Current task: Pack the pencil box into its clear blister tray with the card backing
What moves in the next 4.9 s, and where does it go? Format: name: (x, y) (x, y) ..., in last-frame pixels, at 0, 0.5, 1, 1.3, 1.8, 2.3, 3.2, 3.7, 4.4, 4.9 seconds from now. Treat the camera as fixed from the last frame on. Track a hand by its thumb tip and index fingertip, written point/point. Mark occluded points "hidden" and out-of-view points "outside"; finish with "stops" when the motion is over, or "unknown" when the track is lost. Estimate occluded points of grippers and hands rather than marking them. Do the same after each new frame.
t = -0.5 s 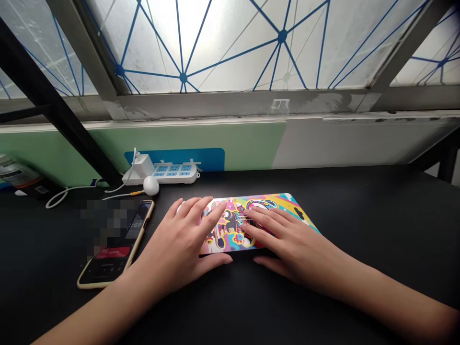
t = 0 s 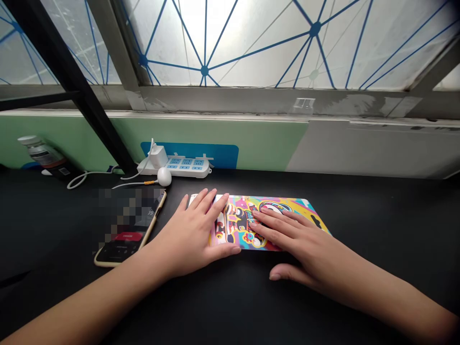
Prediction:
colorful green-sided pencil box: hidden hidden hidden hidden (244, 220) (238, 217) (225, 212) (220, 209) (223, 205) (232, 208)
clear plastic blister tray: hidden hidden (244, 221) (244, 221) (243, 219) (240, 216) (229, 212) (225, 209) (229, 206) (237, 209)
colorful printed backing card: (257, 223) (280, 224) (290, 223) (291, 224) (310, 223) (305, 221) (314, 217) (330, 219) (308, 313) (238, 269)
left hand: (237, 246)/(227, 198) (237, 247)/(225, 199) (237, 252)/(238, 206) (234, 250)/(236, 206) (210, 227)/(233, 208) (213, 227)/(233, 209) (232, 237)/(234, 209) (225, 220)/(226, 203) (223, 218)/(231, 205) (229, 230)/(237, 209)
right hand: (270, 270)/(251, 226) (306, 272)/(283, 229) (261, 274)/(246, 224) (262, 269)/(248, 223) (282, 253)/(272, 222) (267, 257)/(251, 221) (267, 238)/(253, 212) (294, 224)/(262, 211) (224, 335)/(206, 297) (186, 322)/(176, 288)

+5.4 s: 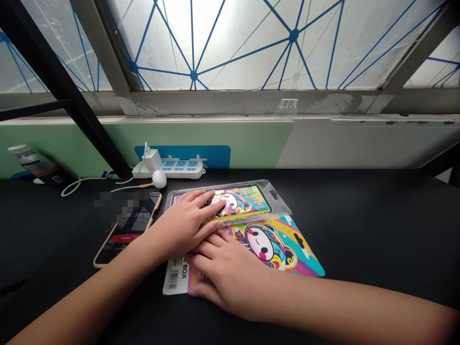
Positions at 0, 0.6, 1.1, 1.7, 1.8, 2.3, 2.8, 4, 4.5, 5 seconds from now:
colorful green-sided pencil box: (221, 204) (220, 206) (220, 205) (220, 204) (220, 204) (234, 223) (236, 266) (246, 273) (247, 265) (241, 261)
colorful printed backing card: (243, 255) (231, 254) stops
left hand: (219, 220)/(226, 203) (217, 217)/(223, 200) (215, 214)/(214, 192) (206, 209)/(203, 182) (203, 208)/(201, 182) (196, 235)/(202, 221) (182, 307)/(181, 246) (178, 293)/(173, 235) (178, 296)/(187, 250) (177, 271)/(190, 251)
right hand: (186, 293)/(189, 265) (226, 215)/(224, 214) (249, 215)/(245, 191) (251, 212)/(252, 194) (253, 211)/(253, 197) (288, 229)/(275, 222) (296, 281)/(273, 270) (323, 265)/(297, 228) (297, 270)/(297, 240) (289, 248)/(287, 226)

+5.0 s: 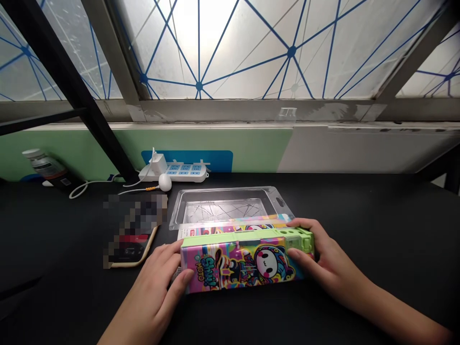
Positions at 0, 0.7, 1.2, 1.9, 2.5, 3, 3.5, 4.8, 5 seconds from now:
colorful green-sided pencil box: (246, 261) (243, 251) (234, 252) (232, 256) (240, 251) (238, 248) (234, 199) (228, 203) (226, 202)
colorful printed backing card: (240, 240) (240, 240) (240, 240) (240, 240) (240, 240) (240, 240) (240, 240) (250, 240) (247, 240)
left hand: (186, 269)/(196, 251) (188, 281)/(187, 242) (187, 279)/(179, 231) (180, 265)/(183, 235) (179, 267)/(184, 235) (187, 273)/(181, 232) (197, 225)/(185, 191) (235, 219)/(232, 197) (223, 221)/(224, 199)
right hand: (290, 249)/(288, 228) (278, 235)/(274, 230) (235, 230)/(237, 236) (281, 278)/(284, 291) (306, 271)/(286, 227) (296, 258)/(286, 225) (288, 210)/(282, 188) (259, 274)/(242, 236) (258, 288)/(238, 239)

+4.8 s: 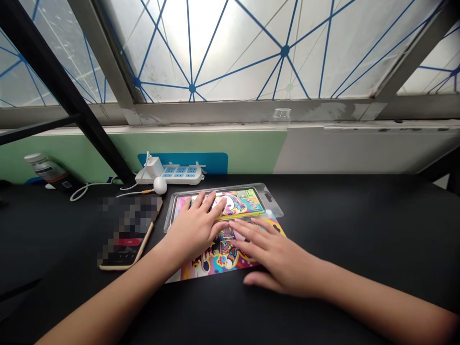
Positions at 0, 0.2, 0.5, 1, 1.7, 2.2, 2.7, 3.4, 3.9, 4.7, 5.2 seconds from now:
colorful green-sided pencil box: (219, 206) (217, 205) (217, 205) (212, 205) (212, 205) (210, 205) (207, 212) (206, 220) (208, 227) (210, 229) (221, 235)
clear plastic blister tray: (223, 206) (222, 205) (221, 205) (215, 205) (216, 205) (214, 205) (210, 212) (210, 221) (212, 228) (214, 229) (224, 235)
colorful printed backing card: (229, 247) (226, 247) (227, 253) (237, 262) (237, 263) (248, 275) (270, 246) (293, 232) (306, 229) (317, 225) (310, 245)
left hand: (225, 222)/(224, 200) (214, 224)/(215, 202) (210, 220)/(215, 200) (215, 224)/(224, 210) (220, 227)/(219, 210) (217, 219)/(216, 201) (211, 211)/(211, 213) (213, 229)/(222, 210) (214, 239)/(222, 212) (215, 240)/(224, 214) (234, 248)/(239, 218)
right hand: (245, 277)/(230, 240) (243, 290)/(227, 242) (247, 309)/(229, 256) (245, 255)/(240, 233) (246, 249)/(244, 232) (246, 245)/(253, 238) (271, 211)/(284, 212) (264, 208)/(266, 210) (275, 205)/(281, 211) (276, 206)/(285, 209) (262, 214)/(270, 218)

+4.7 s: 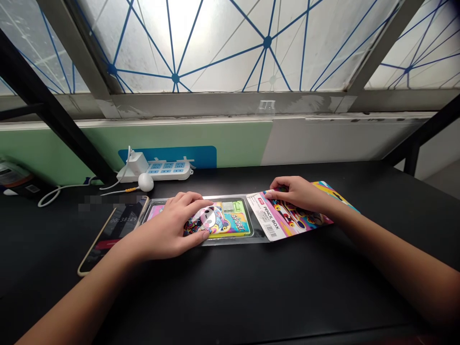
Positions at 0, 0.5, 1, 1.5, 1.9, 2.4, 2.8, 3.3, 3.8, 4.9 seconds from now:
colorful green-sided pencil box: (201, 221) (213, 226) (231, 227) (225, 228) (225, 222) (226, 215) (226, 210) (223, 217) (225, 218) (220, 210)
clear plastic blister tray: (206, 221) (216, 226) (234, 228) (228, 228) (228, 221) (228, 214) (228, 209) (225, 219) (227, 220) (223, 209)
colorful printed backing card: (303, 209) (298, 227) (300, 226) (268, 225) (236, 230) (236, 226) (238, 221) (232, 231) (230, 234) (226, 195)
left hand: (207, 232)/(215, 205) (227, 238)/(231, 208) (188, 184)/(194, 182) (152, 179)/(180, 179) (191, 190)/(196, 184) (215, 219)/(206, 199) (215, 225)/(210, 225) (213, 235)/(213, 203) (202, 238)/(209, 201) (208, 216)/(200, 178)
right hand: (265, 195)/(274, 197) (253, 203)/(261, 206) (264, 209)/(268, 206) (221, 217)/(225, 207) (194, 217)/(199, 204) (238, 221)/(249, 203) (249, 218)/(249, 225) (237, 237)/(233, 226) (253, 236)/(238, 199) (248, 225)/(241, 193)

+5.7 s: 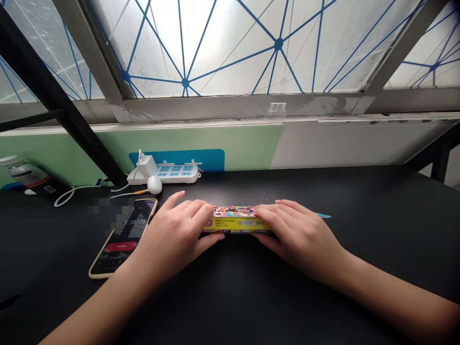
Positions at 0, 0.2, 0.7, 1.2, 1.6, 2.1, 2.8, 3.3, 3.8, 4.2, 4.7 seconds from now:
colorful green-sided pencil box: (234, 222) (232, 232) hidden hidden hidden (220, 225) (215, 215) (214, 213) (205, 212) (204, 210) (218, 205)
clear plastic blister tray: (236, 221) (234, 231) hidden hidden hidden (226, 221) (218, 214) (219, 213) (211, 212) (209, 211) (224, 205)
colorful printed backing card: (244, 212) (246, 215) (243, 221) (245, 220) (263, 220) (276, 216) (279, 206) (298, 205) (294, 206) (333, 218) (257, 271)
left hand: (218, 230)/(211, 220) (220, 237)/(216, 225) (227, 248)/(225, 206) (230, 246)/(219, 203) (229, 246)/(218, 201) (227, 245)/(217, 200) (226, 234)/(223, 204) (224, 232)/(223, 204) (211, 219)/(216, 203) (204, 215)/(214, 203) (221, 213)/(226, 203)
right hand: (258, 228)/(254, 218) (258, 227)/(247, 222) (241, 254)/(228, 228) (249, 272)/(233, 229) (263, 248)/(256, 222) (252, 262)/(237, 219) (240, 246)/(232, 214) (262, 232)/(251, 214) (266, 214)/(242, 203) (303, 219)/(269, 204) (198, 325)/(184, 287)

